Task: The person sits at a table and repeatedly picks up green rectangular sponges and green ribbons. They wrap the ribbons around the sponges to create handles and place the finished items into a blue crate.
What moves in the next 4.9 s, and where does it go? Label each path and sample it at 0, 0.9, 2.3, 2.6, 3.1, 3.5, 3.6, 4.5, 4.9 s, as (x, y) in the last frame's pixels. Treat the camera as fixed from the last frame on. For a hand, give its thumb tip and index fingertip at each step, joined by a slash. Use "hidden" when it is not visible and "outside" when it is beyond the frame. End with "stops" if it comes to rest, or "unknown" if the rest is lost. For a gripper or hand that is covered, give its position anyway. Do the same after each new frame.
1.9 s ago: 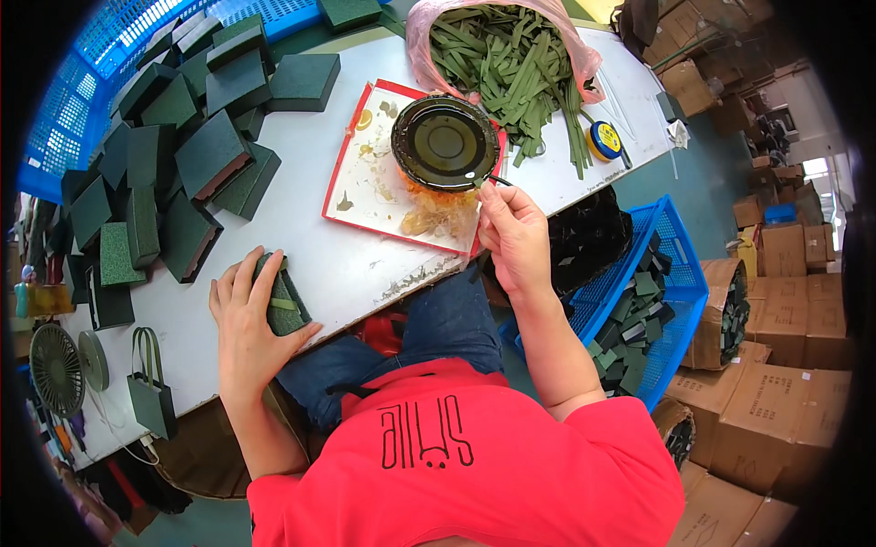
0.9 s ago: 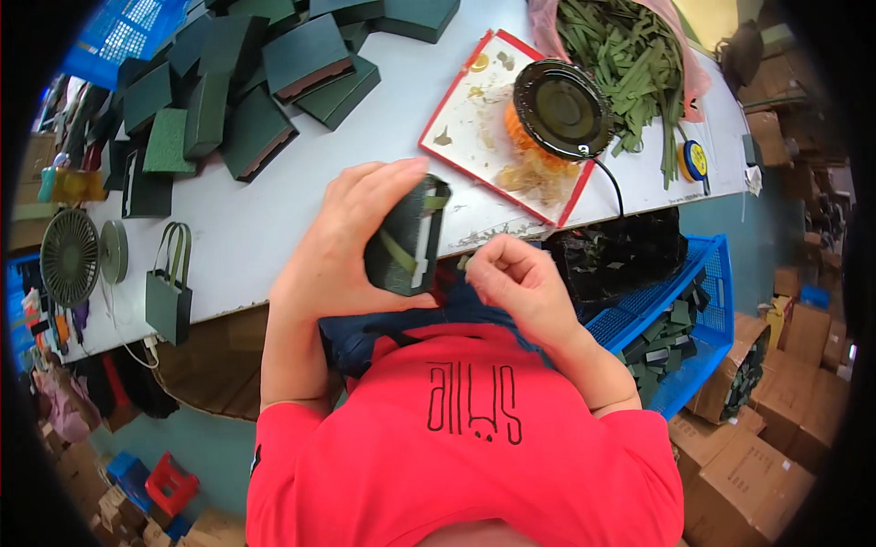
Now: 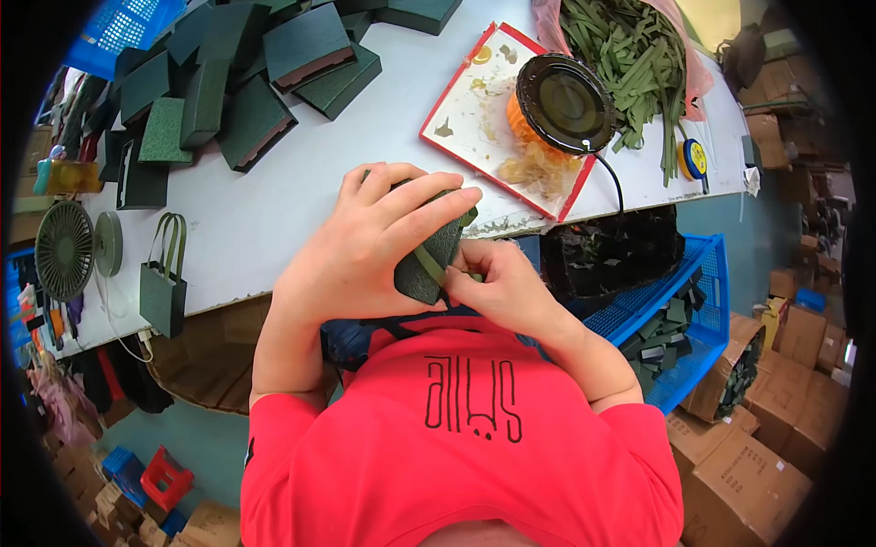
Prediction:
green box with ribbon handles: (431, 253) (415, 218) (437, 217) (442, 213) (431, 233) (432, 223) (429, 219) (422, 243) (422, 245)
green ribbon strip: hidden (497, 240) (520, 267) (494, 250) (465, 250) (486, 252) (496, 237) (534, 236) (532, 236)
left hand: (430, 291)/(466, 191) (443, 278)/(386, 226) (416, 256)/(471, 215) (421, 257)/(455, 227) (413, 269)/(464, 200) (410, 268)/(437, 224) (413, 268)/(395, 242) (418, 293)/(370, 272) (416, 295)/(367, 273)
right hand: (439, 274)/(451, 284) (545, 234)/(523, 219) (567, 225)/(558, 220) (506, 264)/(506, 256) (464, 308)/(464, 300) (449, 324)/(449, 313) (496, 273)/(495, 267) (588, 160)/(578, 170) (583, 158)/(580, 173)

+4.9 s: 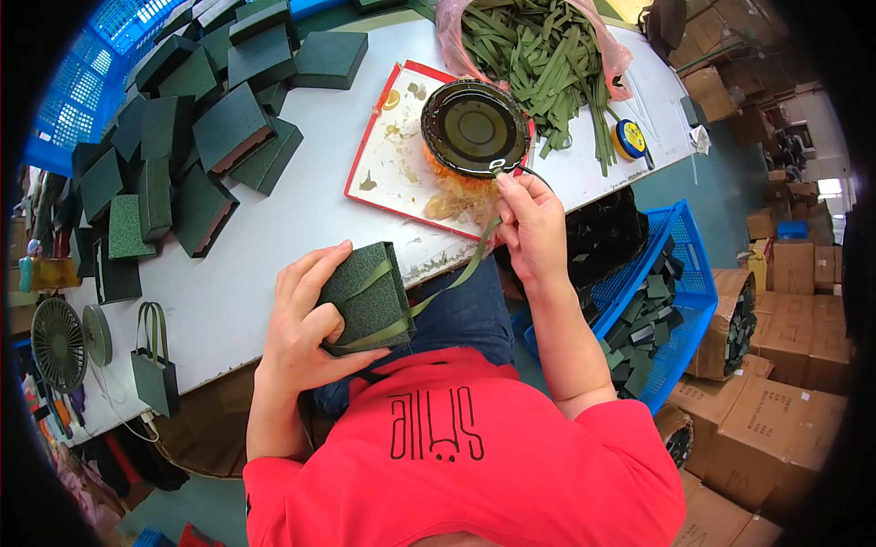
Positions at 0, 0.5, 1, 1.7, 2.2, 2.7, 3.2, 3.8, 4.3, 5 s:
green box with ribbon handles: (367, 298) (363, 309) (363, 317) (363, 323) (361, 324) (324, 295) (315, 293) (292, 296) (276, 300) (194, 349)
green ribbon strip: (472, 264) (429, 329) (434, 337) (428, 340) (416, 337) (436, 264) (342, 285) (243, 297) (246, 296) hidden
left hand: (374, 344)/(322, 334) (366, 355)/(305, 331) (367, 364)/(305, 334) (364, 368)/(308, 337) (357, 366)/(301, 334) (326, 348)/(279, 324) (276, 303)/(247, 310) (258, 252)/(238, 213) (281, 303)/(255, 226) (196, 328)/(166, 317)
right hand: (505, 176)/(507, 191) (415, 285)/(422, 293) (403, 286)/(417, 296) (405, 295)/(419, 313) (395, 286)/(403, 311) (476, 261)/(436, 232) (422, 350)/(340, 245) (406, 236)/(390, 219) (401, 270)/(393, 267) (410, 266)/(408, 264)

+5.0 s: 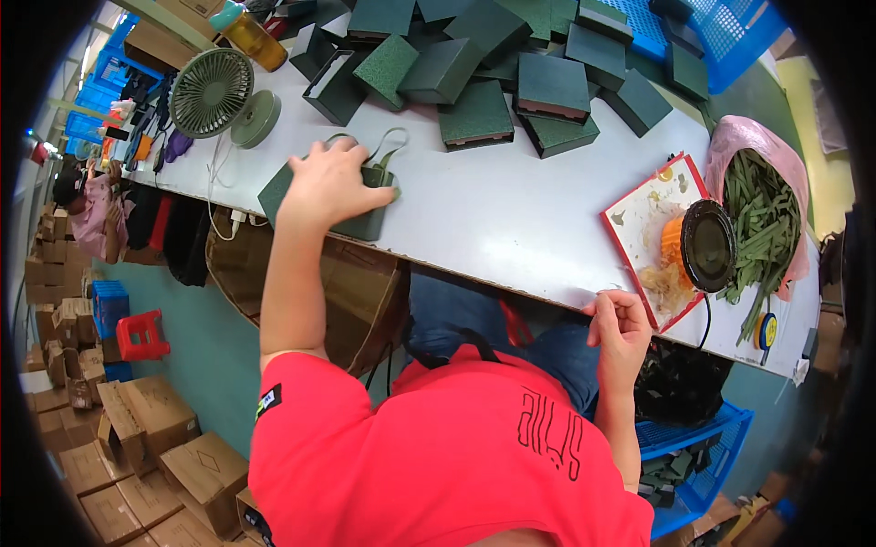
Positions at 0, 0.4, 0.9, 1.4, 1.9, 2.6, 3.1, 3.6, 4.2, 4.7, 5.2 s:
green box with ribbon handles: (361, 205) (296, 259) hidden hidden hidden hidden hidden hidden hidden hidden hidden
green box with ribbon handles: (281, 196) (257, 235) hidden hidden hidden hidden hidden hidden hidden hidden hidden
green textured box: (475, 115) (475, 115) (475, 115) (475, 115) (475, 115) (475, 115) (475, 115) (475, 115) (475, 115) (475, 115) (504, 162)
dark green box: (439, 72) (439, 72) (439, 72) (439, 72) (439, 72) (439, 72) (439, 72) (439, 72) (439, 72) (439, 72) (465, 99)
left hand: (385, 193)/(357, 160) (287, 252)/(270, 230) (569, 309)/(582, 297) (574, 330)/(578, 323) (573, 356)/(582, 350) (559, 352)/(581, 348) (585, 351)/(605, 350) (584, 351)/(607, 346) (568, 334)/(576, 338) (485, 141)/(486, 117) (488, 193)/(498, 145)
right hand: (603, 300)/(600, 297) (596, 303)/(592, 293) (583, 316)/(617, 297) (575, 328)/(620, 298) (563, 385)/(639, 315) (568, 351)/(594, 300) (594, 358)/(620, 300) (603, 347)/(612, 299) (625, 339)/(610, 319) (724, 325)/(720, 323) (729, 281)/(738, 267)

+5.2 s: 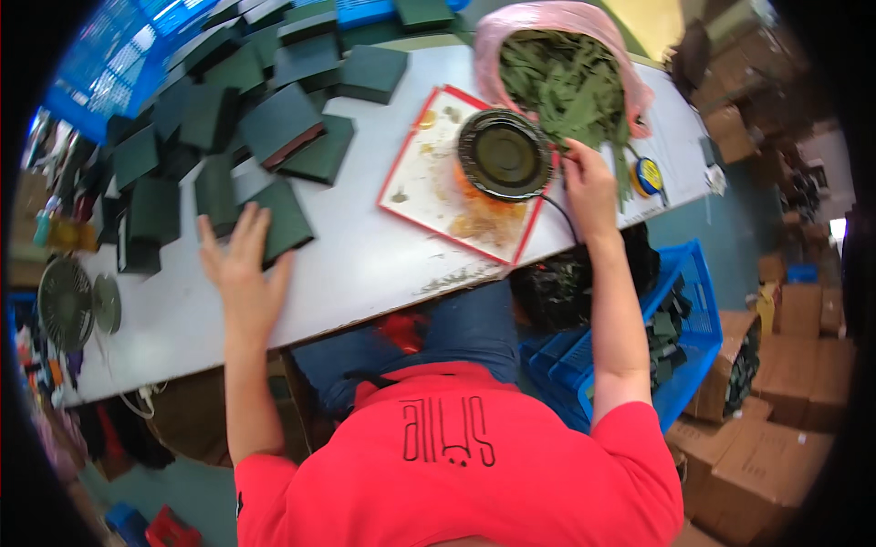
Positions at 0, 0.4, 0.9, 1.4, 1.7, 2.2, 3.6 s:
green textured box: (278, 220) (297, 246) (318, 270) (352, 265) (352, 265) (356, 267) (397, 310)
dark green box: (215, 193) (228, 193) (240, 197) stops
green ribbon strip: (558, 145) (584, 175) (558, 212) (533, 225) (522, 245) (519, 274) hidden
left hand: (281, 256)/(260, 212) (314, 280)/(303, 220) (327, 322)/(297, 227) (366, 306)/(346, 220) (363, 307)/(349, 223) (365, 305)/(350, 225) (395, 347)/(410, 258)
right hand: (570, 161)/(570, 143) (587, 191)/(588, 186) (563, 238)/(563, 234) (540, 217)/(530, 218) (531, 207)/(524, 216) (525, 202)/(525, 214) (415, 336)/(436, 347)

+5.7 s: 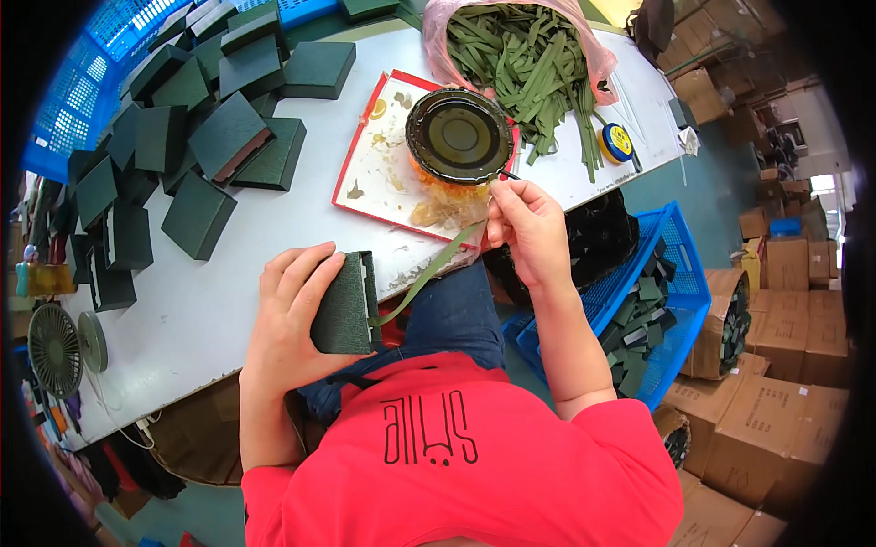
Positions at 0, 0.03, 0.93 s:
green ribbon strip: (434, 267) (434, 267) (430, 307)
right hand: (498, 187)/(491, 192) (497, 185)/(491, 191) (462, 249)/(467, 254)

